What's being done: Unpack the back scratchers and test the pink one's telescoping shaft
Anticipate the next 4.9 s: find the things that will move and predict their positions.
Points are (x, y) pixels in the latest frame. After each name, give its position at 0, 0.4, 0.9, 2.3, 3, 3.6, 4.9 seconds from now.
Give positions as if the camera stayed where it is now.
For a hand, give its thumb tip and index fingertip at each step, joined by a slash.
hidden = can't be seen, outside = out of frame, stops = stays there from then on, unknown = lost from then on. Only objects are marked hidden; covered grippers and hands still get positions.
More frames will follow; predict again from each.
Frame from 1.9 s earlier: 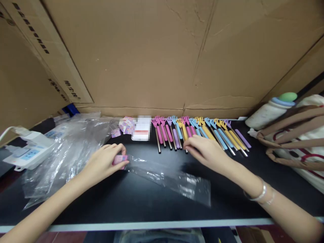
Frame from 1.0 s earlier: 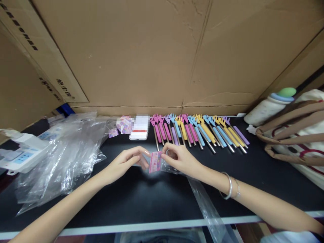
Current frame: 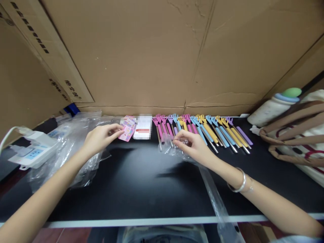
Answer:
clear plastic sleeve bag: (205, 175) (188, 174) (86, 160) (90, 154) stops
pink paper label card: (127, 132) (120, 129) stops
left hand: (124, 131)/(122, 130) (136, 145)/(136, 135) (96, 135)/(96, 126) (167, 169)/(170, 170) (168, 168)/(174, 170) stops
right hand: (174, 142)/(175, 144) (169, 133)/(171, 132) (167, 127)/(169, 123) (182, 164)/(179, 167) (180, 165)/(175, 168) (179, 165)/(176, 166) (181, 168)/(178, 169)

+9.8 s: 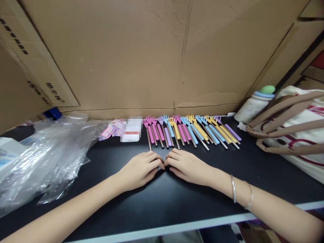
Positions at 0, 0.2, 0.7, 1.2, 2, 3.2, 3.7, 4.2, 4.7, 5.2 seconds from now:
pink back scratcher with metal shaft: (148, 136) (148, 136) (148, 136) (148, 136) (147, 139) (154, 165) (145, 164) (134, 146) (131, 143) (132, 144)
pink handle grip: (151, 134) (151, 134) (151, 134) (151, 134) (151, 136) (167, 166) (173, 153) (180, 133) (178, 136) (176, 140)
left hand: (157, 168)/(163, 170) (157, 168)/(162, 170) (157, 168)/(163, 170) (155, 165)/(160, 168) (149, 156)/(155, 156) (155, 167)/(154, 164) (154, 166)/(152, 163) (144, 145)/(143, 142) stops
right hand: (171, 167)/(168, 168) (171, 168)/(168, 169) (171, 168)/(168, 169) (171, 167)/(168, 169) (153, 141)/(149, 142) (170, 166)/(169, 164) (179, 153)/(176, 153) (183, 136)/(180, 134) (182, 138)/(179, 136) (178, 142)/(176, 139)

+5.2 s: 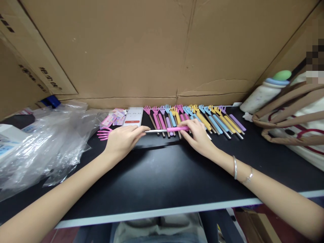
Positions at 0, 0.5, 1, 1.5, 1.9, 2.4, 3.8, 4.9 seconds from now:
pink back scratcher with metal shaft: (133, 133) (134, 133) (133, 133) (133, 134) (132, 135) (132, 136) (135, 139) (137, 127)
pink handle grip: (178, 129) (178, 129) (178, 129) (177, 130) (177, 134) (177, 138) (177, 138) (185, 125)
left hand: (144, 132)/(146, 130) (144, 132)/(146, 130) (144, 133)/(145, 130) (144, 133)/(145, 131) (145, 134)/(144, 132) (145, 137)/(140, 136) (147, 140)/(144, 138) (132, 127)/(130, 126)
right hand: (181, 131)/(179, 128) (181, 130)/(179, 128) (181, 131)/(178, 128) (180, 132)/(178, 130) (180, 135)/(177, 133) (179, 139)/(176, 137) (178, 140)/(176, 138) (186, 127)/(188, 123)

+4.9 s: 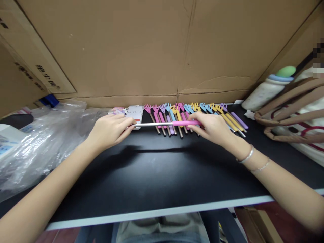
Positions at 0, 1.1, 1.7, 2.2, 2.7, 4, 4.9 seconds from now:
pink back scratcher with metal shaft: (138, 126) (141, 130) (140, 132) (142, 133) (144, 137) (141, 136) (145, 140)
pink handle grip: (186, 123) (187, 129) (187, 134) (188, 135) (186, 136) (185, 142) (186, 136)
left hand: (132, 126)/(131, 125) (136, 130)/(137, 129) (135, 131)/(138, 129) (138, 133)/(139, 132) (142, 138)/(137, 140) (141, 135)/(132, 136) (145, 141)/(137, 144)
right hand: (188, 125)/(190, 122) (188, 131)/(187, 129) (188, 135)/(187, 135) (189, 133)/(191, 140) (187, 136)/(187, 135) (186, 136)/(191, 147) (189, 133)/(192, 136)

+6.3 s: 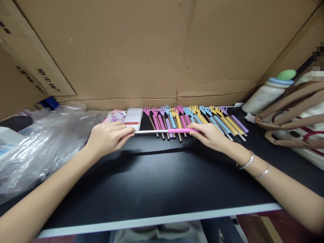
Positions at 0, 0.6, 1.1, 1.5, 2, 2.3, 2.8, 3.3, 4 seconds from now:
pink back scratcher with metal shaft: (136, 132) (134, 134) (136, 136) (136, 136) (138, 139) (139, 142) (139, 139) (140, 142) (140, 139)
pink handle grip: (183, 131) (181, 138) (181, 136) (179, 137) (180, 137) (181, 137) (177, 140) (176, 145) (174, 145)
left hand: (131, 133)/(130, 132) (127, 132)/(126, 134) (132, 136)/(130, 137) (133, 136)/(131, 136) (136, 140)/(129, 143) (137, 143)/(131, 146) (136, 139)/(131, 140) (138, 140)/(133, 142) (139, 137)/(134, 140)
right hand: (189, 132)/(188, 134) (189, 136)/(192, 147) (186, 134)/(189, 143) (185, 137)/(186, 142) (187, 138)/(188, 136) (188, 137)/(189, 135) (182, 142)/(181, 141) (180, 146)/(182, 153) (177, 145)/(179, 154)

